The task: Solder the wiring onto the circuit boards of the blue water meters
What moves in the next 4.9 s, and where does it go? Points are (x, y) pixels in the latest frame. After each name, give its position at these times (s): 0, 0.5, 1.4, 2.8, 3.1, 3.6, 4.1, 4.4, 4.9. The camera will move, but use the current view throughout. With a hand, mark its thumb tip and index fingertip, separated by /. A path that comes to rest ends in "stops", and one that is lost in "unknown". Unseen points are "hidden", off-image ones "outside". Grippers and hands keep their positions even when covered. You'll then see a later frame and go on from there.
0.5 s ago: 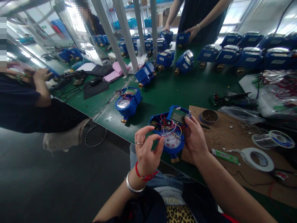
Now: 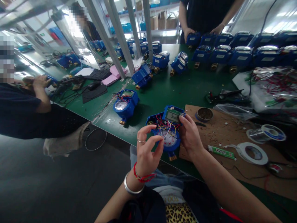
left hand: (161, 140)/(163, 140) (164, 142)/(164, 142) (173, 139)/(174, 134) (152, 141)/(153, 141) (154, 144)/(153, 146) (154, 151)/(153, 152) (154, 150)/(153, 151) (156, 146)/(154, 146) (160, 134)/(161, 129)

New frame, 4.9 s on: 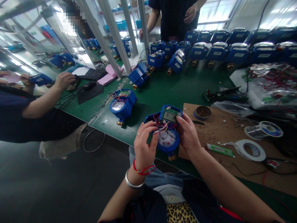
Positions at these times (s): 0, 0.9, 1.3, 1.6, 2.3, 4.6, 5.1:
left hand: (159, 134)/(159, 129) (147, 124)/(154, 126) (150, 124)/(158, 123) (151, 125)/(158, 124) (153, 127)/(158, 127) unknown
right hand: (177, 117)/(175, 114) (169, 124)/(168, 113) (168, 127)/(161, 119) (168, 127)/(160, 123) (165, 129)/(162, 128) unknown

